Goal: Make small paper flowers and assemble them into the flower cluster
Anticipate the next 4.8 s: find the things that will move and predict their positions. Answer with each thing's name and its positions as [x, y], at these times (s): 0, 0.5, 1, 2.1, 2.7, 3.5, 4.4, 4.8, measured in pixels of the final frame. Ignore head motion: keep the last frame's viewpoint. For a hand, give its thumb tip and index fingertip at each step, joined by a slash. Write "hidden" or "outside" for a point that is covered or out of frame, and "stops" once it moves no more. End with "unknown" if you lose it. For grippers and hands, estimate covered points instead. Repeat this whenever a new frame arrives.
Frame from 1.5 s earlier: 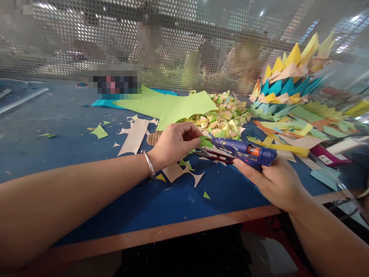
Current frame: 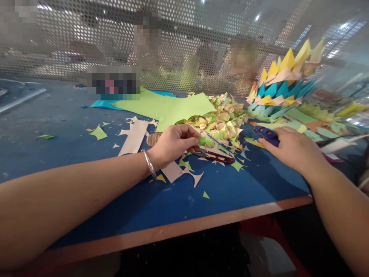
blue hot glue gun: [268, 135] hidden hidden [266, 145] stops
small green paper leaf: [206, 142] [206, 139] [202, 135] [201, 131] [204, 127] [202, 126] [200, 133] [198, 138]
left hand: [203, 142]/[201, 141] [201, 139]/[199, 137] [200, 134]/[198, 137] [199, 134]/[196, 139] [197, 136]/[196, 131] [195, 134]/[190, 124] [192, 130]/[186, 119] [193, 129]/[187, 120]
right hand: [260, 139]/[269, 141] [215, 146]/[219, 146] [208, 134]/[211, 142] [205, 133]/[206, 140] [207, 130]/[210, 136] [206, 129]/[209, 136] [201, 134]/[208, 141] [199, 138]/[206, 145]

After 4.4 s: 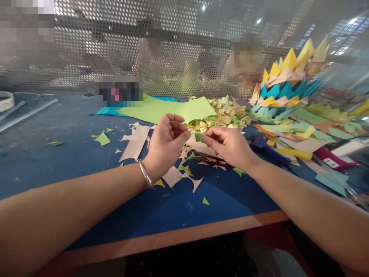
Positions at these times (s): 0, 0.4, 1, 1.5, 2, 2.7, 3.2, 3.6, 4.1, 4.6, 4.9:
small green paper leaf: [198, 137] [197, 141] [197, 135] [203, 134] [198, 137] [201, 142] [203, 141] [209, 139] [197, 148] [200, 138] [201, 134]
left hand: [190, 134]/[183, 123] [191, 133]/[184, 124] [193, 139]/[190, 126] [200, 139]/[196, 126] [197, 141]/[195, 127] [196, 147]/[204, 130] [202, 145]/[202, 127] [192, 135]/[187, 120] [187, 135]/[188, 125] [190, 136]/[189, 128] [197, 136]/[193, 127]
right hand: [199, 138]/[207, 145] [198, 142]/[205, 149] [202, 138]/[204, 138] [206, 139]/[208, 141] [201, 142]/[204, 144] [206, 149]/[208, 150] [207, 147]/[209, 148] [211, 143]/[214, 145] [201, 147]/[204, 148] [205, 137]/[208, 141] [207, 133]/[208, 135]

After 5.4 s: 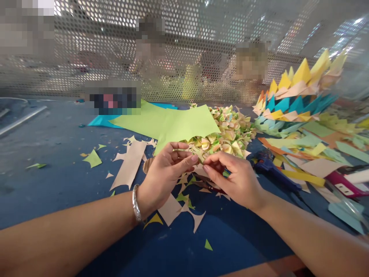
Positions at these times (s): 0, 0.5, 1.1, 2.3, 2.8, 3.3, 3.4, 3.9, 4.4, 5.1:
left hand: [196, 156]/[188, 149] [203, 161]/[191, 151] [199, 164]/[186, 153] [203, 168]/[196, 160] [203, 165]/[197, 164] [202, 163]/[197, 167] [201, 163]/[197, 167] [203, 165]/[197, 166] [205, 167]/[196, 165] [206, 168]/[199, 163]
right hand: [205, 168]/[205, 168] [203, 172]/[204, 172] [195, 176]/[198, 169] [195, 175]/[199, 167] [196, 176]/[200, 167] [199, 174]/[201, 166] [199, 174]/[201, 166] [199, 174]/[199, 169] [199, 174]/[200, 168] [202, 171]/[203, 166]

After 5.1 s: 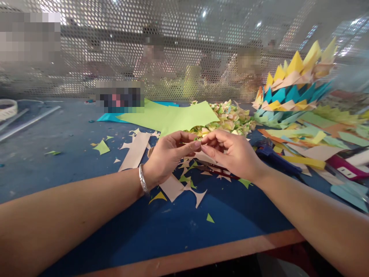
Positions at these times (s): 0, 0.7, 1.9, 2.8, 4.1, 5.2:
small green paper leaf: [200, 141] [201, 142] [201, 145] [202, 148] [196, 145] [200, 151]
left hand: [204, 144]/[198, 142] [207, 150]/[201, 143] [210, 155]/[199, 136] [204, 148]/[201, 149] [196, 150]/[199, 143] [203, 155]/[200, 147]

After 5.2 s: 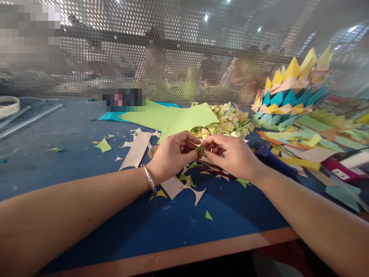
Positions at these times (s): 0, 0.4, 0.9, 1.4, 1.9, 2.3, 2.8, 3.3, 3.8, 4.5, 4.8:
small green paper leaf: [200, 150] [201, 150] [199, 150] [199, 154] [193, 146] [195, 152] stops
dark red thread snips: [218, 169] [218, 169] [218, 169] [218, 169] [218, 169] [219, 174] [216, 174] [214, 166] [202, 164] [206, 149] [206, 153]
small beige paper rectangle: [172, 186] [172, 186] [172, 186] [172, 186] [172, 186] [172, 186] [171, 186] [185, 174] [189, 165] [191, 167] [183, 156]
left hand: [203, 155]/[200, 147] [200, 152]/[199, 150] [199, 150]/[198, 147] [198, 152]/[198, 149] [190, 146]/[190, 143] [180, 149]/[180, 149] [167, 183]/[156, 177] [197, 169]/[193, 167] [198, 154]/[184, 156] [208, 168]/[204, 168] [195, 154]/[190, 155]
right hand: [204, 154]/[202, 152] [205, 154]/[203, 152] [204, 156]/[203, 156] [203, 158]/[200, 154] [209, 164]/[212, 166] [215, 168]/[216, 170] [214, 173]/[218, 172] [210, 161]/[214, 161] [199, 156]/[200, 154] [195, 154]/[197, 154] [207, 140]/[201, 156]

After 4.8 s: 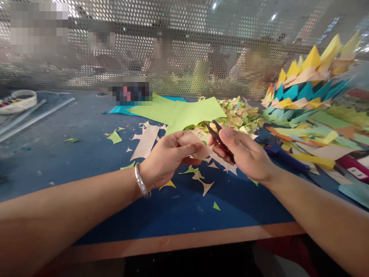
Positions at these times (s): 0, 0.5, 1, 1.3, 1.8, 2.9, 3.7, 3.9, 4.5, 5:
dark red thread snips: [220, 142] [209, 139] [209, 140] [209, 141] [208, 141] [209, 144] [211, 146] stops
small beige paper rectangle: [195, 145] [193, 138] [190, 137] [190, 136] [189, 137] [193, 144] [196, 148] [196, 148] stops
left hand: [205, 145]/[200, 146] [195, 133]/[194, 138] [198, 135]/[191, 139] [197, 135]/[193, 137] [198, 136]/[193, 137] [202, 143]/[194, 145] [209, 148]/[200, 154] stops
right hand: [219, 130]/[211, 148] [207, 145]/[215, 155] [207, 147]/[214, 156] [207, 146]/[216, 156] [208, 147]/[221, 158] [208, 149]/[227, 161] [210, 150]/[227, 161] stops

